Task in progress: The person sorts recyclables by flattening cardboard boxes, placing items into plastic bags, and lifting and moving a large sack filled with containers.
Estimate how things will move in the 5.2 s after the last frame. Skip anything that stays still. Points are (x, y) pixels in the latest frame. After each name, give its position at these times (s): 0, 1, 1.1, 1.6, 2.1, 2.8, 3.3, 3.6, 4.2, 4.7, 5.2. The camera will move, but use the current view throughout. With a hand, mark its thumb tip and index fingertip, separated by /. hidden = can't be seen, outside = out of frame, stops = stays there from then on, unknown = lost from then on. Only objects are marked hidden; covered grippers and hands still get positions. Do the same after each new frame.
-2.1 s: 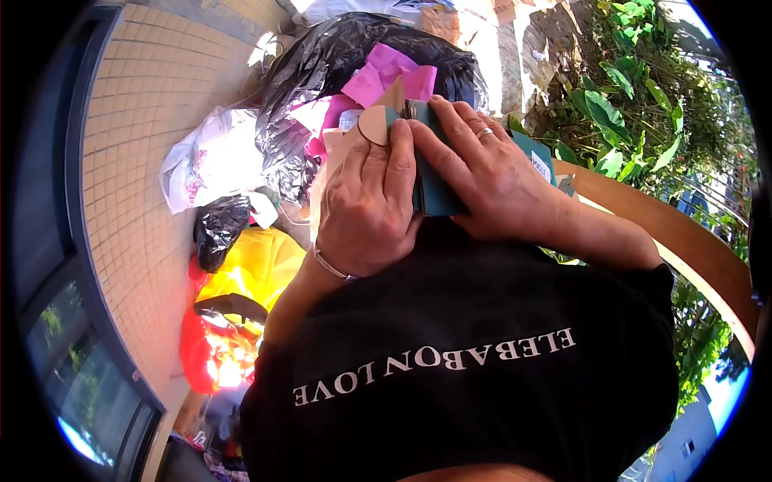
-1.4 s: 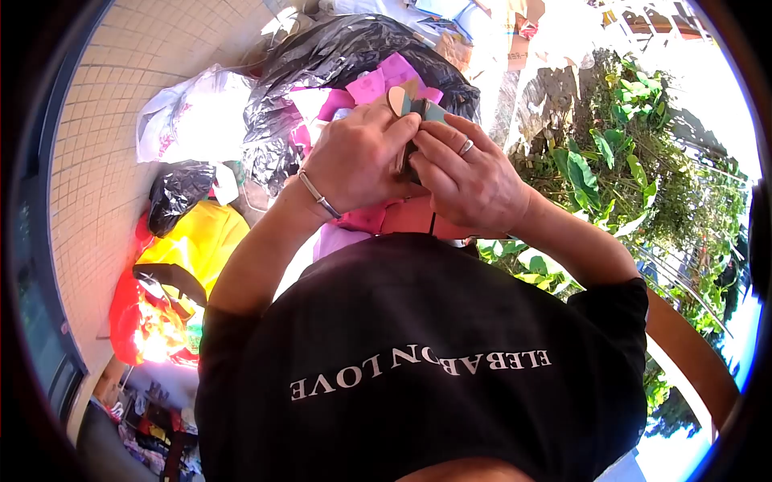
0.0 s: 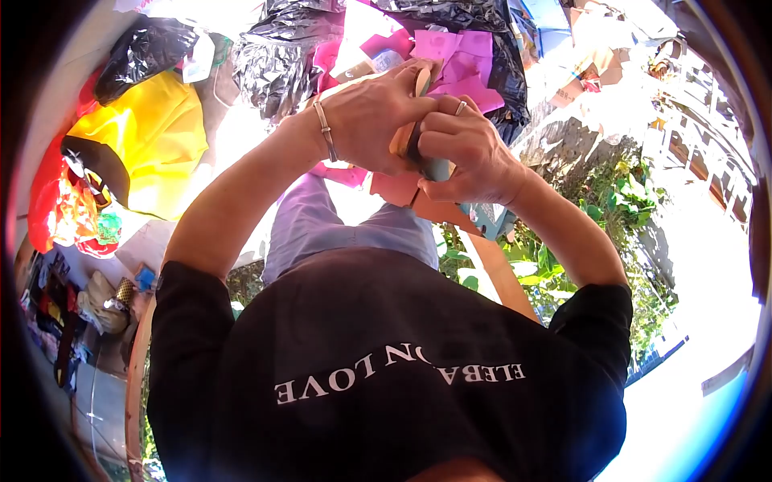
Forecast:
green and brown cardboard box: (416, 163) (418, 195) (417, 200) (433, 268) (436, 274) (461, 294) (503, 317) (497, 261) (433, 144) (479, 134) (370, 16)
pink paper sheet: hidden hidden hidden hidden (293, 263) (341, 320) (401, 378) (424, 325) (368, 244) (354, 230) (388, 159)
left hand: (413, 158)/(441, 110) (428, 232)/(456, 190) (429, 237)/(460, 196) (394, 253)/(438, 220) (405, 200)/(448, 173) (446, 198)/(475, 174) (467, 219)/(510, 188) (365, 102)/(416, 76) outside outside unknown
right hand: (428, 173)/(433, 157) (450, 271)/(468, 273) (452, 278)/(473, 280) (511, 360)/(535, 339) (514, 293)/(540, 288) (523, 286)/(543, 301) (559, 324)/(588, 317) (572, 282)/(606, 243) (536, 187)/(616, 161) (647, 130)/(652, 130) (494, 219)/(498, 210)

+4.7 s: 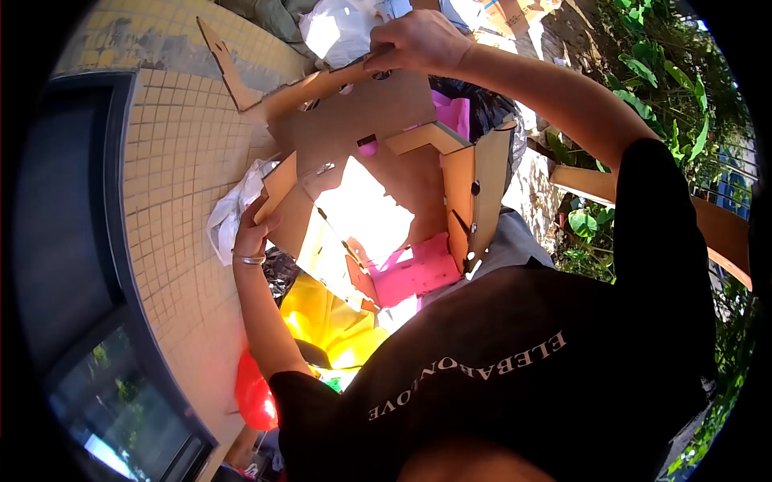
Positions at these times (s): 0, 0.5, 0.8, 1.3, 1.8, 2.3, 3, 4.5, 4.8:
green and brown cardboard box: (368, 181) (325, 177) (329, 161) (365, 187) (365, 199) (349, 213) (358, 208) (371, 233) (365, 216)
pink paper sheet: (414, 270) (418, 216) (430, 176) (457, 178) (450, 192) (432, 178) (421, 177) (416, 171) (361, 154)
left hand: (275, 216)/(268, 195) (222, 231)/(221, 223) (231, 259)/(236, 249) (323, 309)/(299, 311) (355, 217)/(343, 200) (409, 197)/(378, 157) (379, 209)/(368, 197) (352, 245)/(345, 231) (328, 228)/(321, 216)
right hand: (376, 61)/(382, 50) (470, 184)/(465, 178) (455, 165)/(474, 146) (464, 170)/(460, 146) (449, 186)/(440, 152) (438, 211)/(423, 174) (416, 223)/(373, 201) (442, 255)/(439, 245) (406, 203)/(412, 187)

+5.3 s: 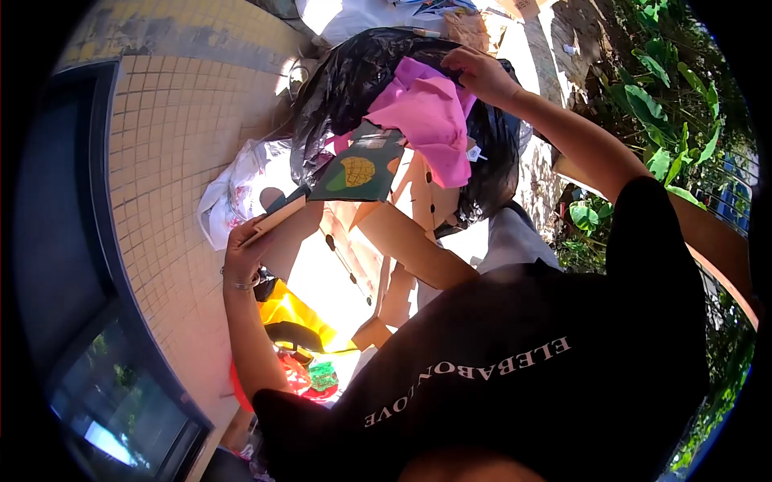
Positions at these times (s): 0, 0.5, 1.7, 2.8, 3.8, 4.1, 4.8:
green and brown cardboard box: (362, 223) (351, 223) (333, 236) (317, 214) (334, 208) (341, 210) (340, 98)
pink paper sheet: (432, 127) (420, 113) (436, 146) (387, 141) stops
left hand: (270, 237)/(267, 222) (261, 229)/(254, 208) (217, 306)/(210, 277) (197, 267)/(181, 256) (305, 196)/(275, 192) (298, 198)/(266, 191) (199, 209)/(189, 203)
right hand: (456, 74)/(445, 63) (420, 138)/(399, 111) (449, 122)/(448, 123) (375, 159)/(380, 149) (426, 191)/(405, 160) (452, 191)/(438, 172) (400, 38)/(389, 30)

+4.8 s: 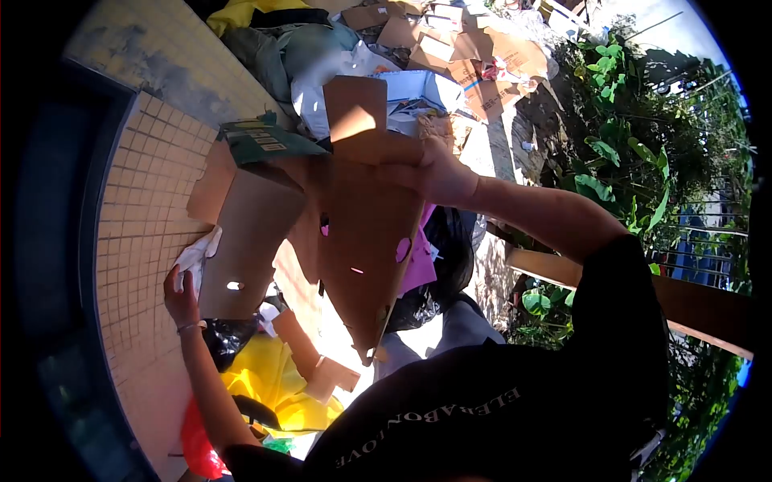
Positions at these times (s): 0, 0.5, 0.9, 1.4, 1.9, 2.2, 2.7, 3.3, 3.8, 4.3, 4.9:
green and brown cardboard box: (332, 217) (421, 71) hidden hidden hidden hidden hidden hidden hidden hidden hidden
pink paper sheet: (416, 259) (416, 259) (416, 259) (398, 262) (387, 297) (381, 297) (389, 292) (390, 297) stops
large black trash bag: (434, 271) (434, 271) (434, 271) (338, 258) (285, 273) (300, 265) (310, 282) (354, 262) (384, 250) stops
left hand: (187, 273)/(178, 265) (245, 320)/(243, 316) (325, 340)/(317, 338) (341, 304)/(330, 311) (290, 353)/(287, 352) (306, 350)/(306, 349) (322, 329)/(326, 329) (323, 395)/(313, 394) (436, 433)/(437, 433) (396, 446)/(396, 445) (400, 389)/(400, 388)
right hand: (381, 175)/(373, 165) (505, 16)/(526, 9) (429, 224)/(426, 198) (391, 251)/(385, 217) (362, 283)/(344, 279) (344, 270)/(337, 266) (357, 291)/(342, 285) (385, 316)/(378, 310) (443, 290)/(437, 287) (438, 370)/(435, 368) (439, 358)/(444, 354)

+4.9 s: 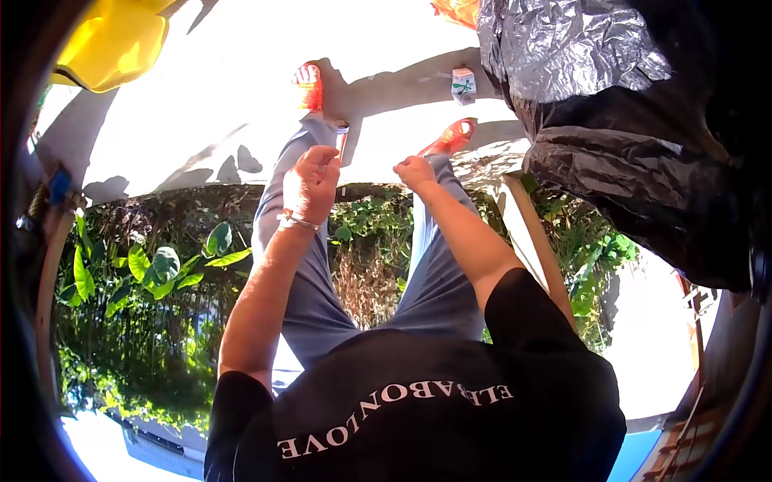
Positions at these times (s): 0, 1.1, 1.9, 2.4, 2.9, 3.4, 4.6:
small drink carton: (463, 84) (463, 84) (417, 128) (654, 288) hidden hidden hidden
long orange and white box: (340, 145) (440, 109) (424, 186) (625, 394) (583, 401) hidden (137, 352)
left hand: (334, 163)/(334, 156) (369, 149)/(363, 144) (338, 150)/(334, 149) (336, 223)/(337, 221) (329, 292)/(334, 280) outside (148, 338)/(161, 335)
right hand: (393, 167)/(399, 168) (448, 104)/(454, 99) (413, 160)/(425, 144) (641, 333)/(653, 309) (643, 331)/(637, 312) unknown

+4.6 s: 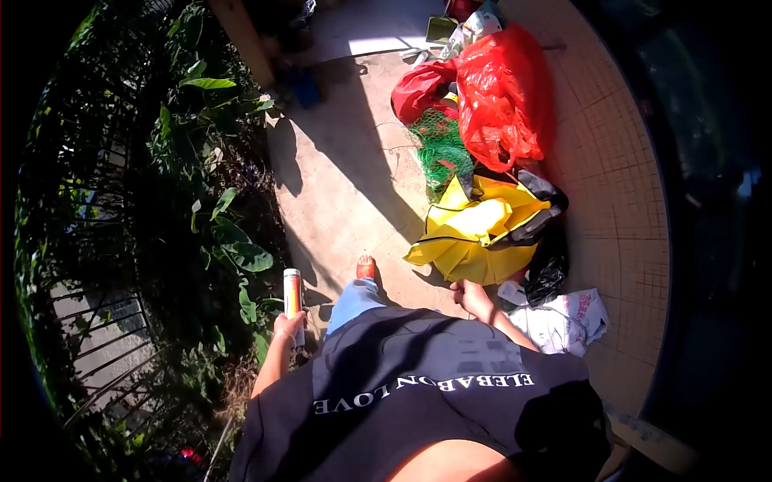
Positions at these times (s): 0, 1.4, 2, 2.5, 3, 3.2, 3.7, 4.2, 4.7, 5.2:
long orange and white box: (293, 301) (291, 39) (396, 1) (416, 33) (418, 56) (419, 49) (416, 33) (435, 62) (466, 85) (462, 83)
long white printed box with red side: hidden (421, 65) (421, 65) (421, 65) (420, 65) (420, 59) (424, 43) (433, 80) (463, 92) (463, 89)
slim white box: hidden (411, 62) (411, 62) (411, 62) (412, 59) (415, 53) (408, 47) (422, 82) hidden hidden
left hand: (303, 313)/(295, 319) (293, 46)/(286, 51) (394, 3)/(388, 5) (416, 36)/(411, 36) (416, 58)/(414, 59) (418, 51)/(416, 54) (412, 32)/(412, 38) (434, 50)/(440, 61) (463, 79)/(468, 83) (448, 74)/(448, 66)
right hand: (455, 292)/(456, 286) (418, 67)/(418, 70) (431, 46)/(430, 47) (419, 62)/(421, 65) (411, 68)/(417, 71) (413, 58)/(412, 65) (414, 33)/(415, 43) (430, 68)/(421, 75) (454, 84)/(461, 94) (454, 77)/(468, 93)

